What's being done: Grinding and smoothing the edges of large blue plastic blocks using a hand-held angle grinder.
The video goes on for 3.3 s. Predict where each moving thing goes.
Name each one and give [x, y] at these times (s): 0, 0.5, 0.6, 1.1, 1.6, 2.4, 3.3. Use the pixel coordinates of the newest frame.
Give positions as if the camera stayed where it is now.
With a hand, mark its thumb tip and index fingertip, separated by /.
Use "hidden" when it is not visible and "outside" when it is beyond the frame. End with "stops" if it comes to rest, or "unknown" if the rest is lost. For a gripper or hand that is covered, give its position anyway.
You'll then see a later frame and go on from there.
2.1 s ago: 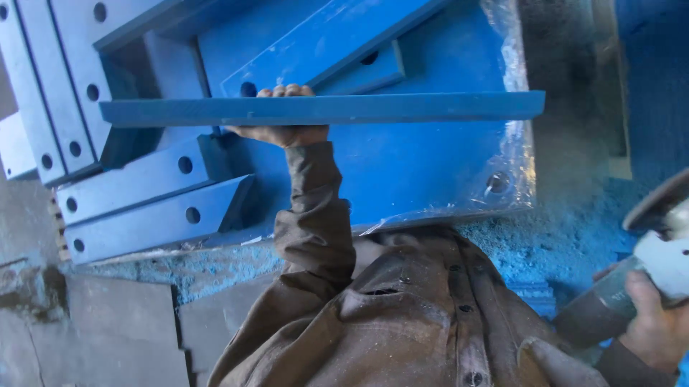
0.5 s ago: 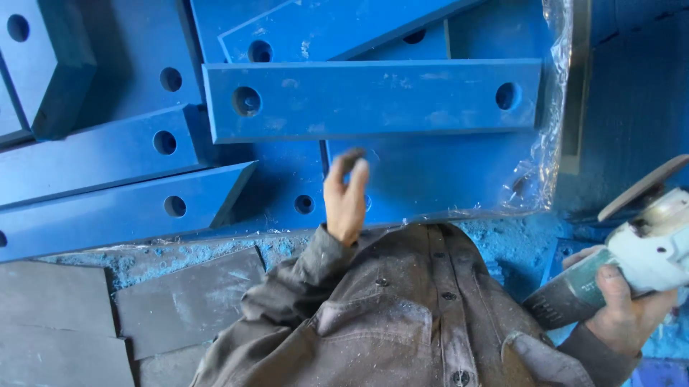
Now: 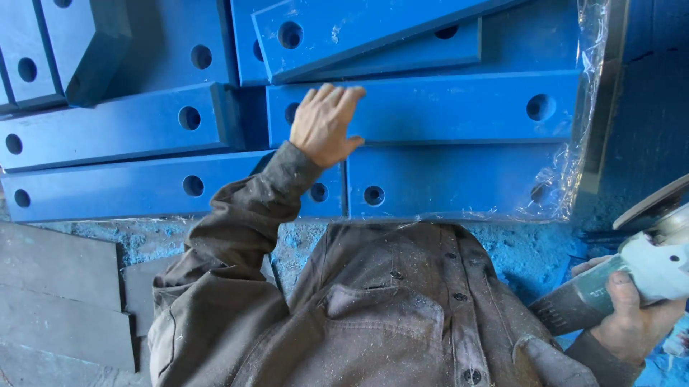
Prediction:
angle grinder: [630, 269] [628, 271] [631, 268] [642, 264] [684, 213] [643, 266] [526, 214]
long blue plastic block with two holes: [422, 110] [427, 113] [430, 111] [485, 87] [478, 96] [480, 118] [465, 105]
left hand: [363, 148]/[362, 89] [377, 154]/[379, 75] [380, 157]/[380, 81] [409, 119]/[434, 80] [348, 148]/[311, 109] [369, 156]/[361, 124] [356, 159]/[331, 121]
right hand: [608, 280]/[657, 254] [605, 280]/[658, 261] [604, 279]/[648, 257] [622, 275]/[667, 250] [641, 239]/outside [615, 275]/[657, 243] [480, 240]/[546, 197]

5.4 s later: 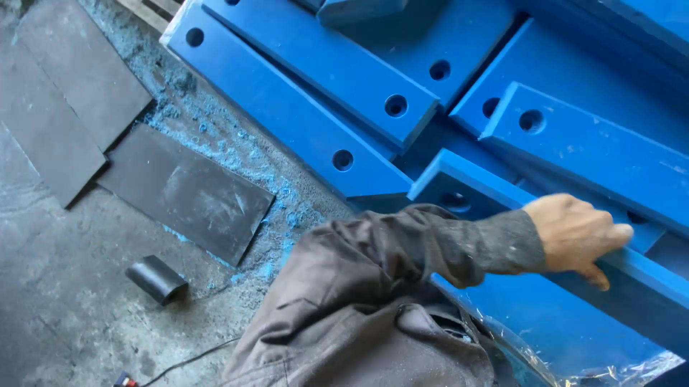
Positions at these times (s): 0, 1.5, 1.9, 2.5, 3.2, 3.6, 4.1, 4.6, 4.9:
long blue plastic block with two holes: [581, 253] [340, 59] [350, 55] [331, 42] stops
long blue plastic block with two holes: [614, 159] [614, 159] [614, 159] [614, 159] [679, 190] [687, 223] [673, 297] [672, 301] [656, 316]
left hand: [602, 288]/[601, 237] [255, 8]/[214, 9] [323, 35]/[276, 29] [271, 82]/[230, 83] [518, 151]/[590, 88] [509, 196]/[570, 134] [509, 256]/[535, 204] [515, 236]/[564, 232] [507, 231]/[542, 233]

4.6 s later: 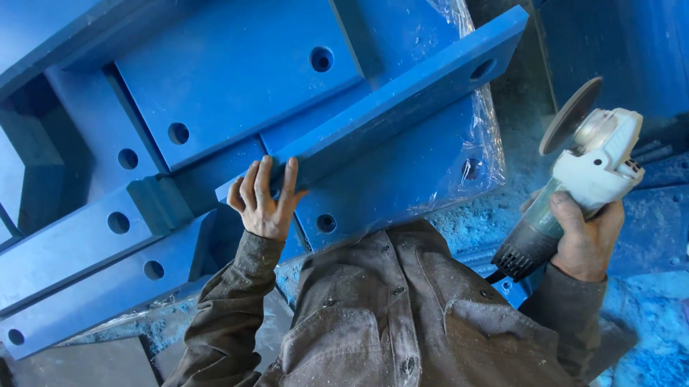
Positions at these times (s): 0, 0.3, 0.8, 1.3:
angle grinder: [576, 188] [556, 191] [564, 197] [643, 193]
long blue plastic block with two holes: [382, 116] [404, 131] [406, 127] [385, 152]
left hand: [302, 186]/[292, 164] [290, 194]/[294, 175] [375, 169]/[351, 134] [484, 143]/[508, 118]
right hand: [554, 201]/[578, 167] [535, 210]/[557, 174] [543, 215]/[568, 182] [618, 207]/[646, 180]

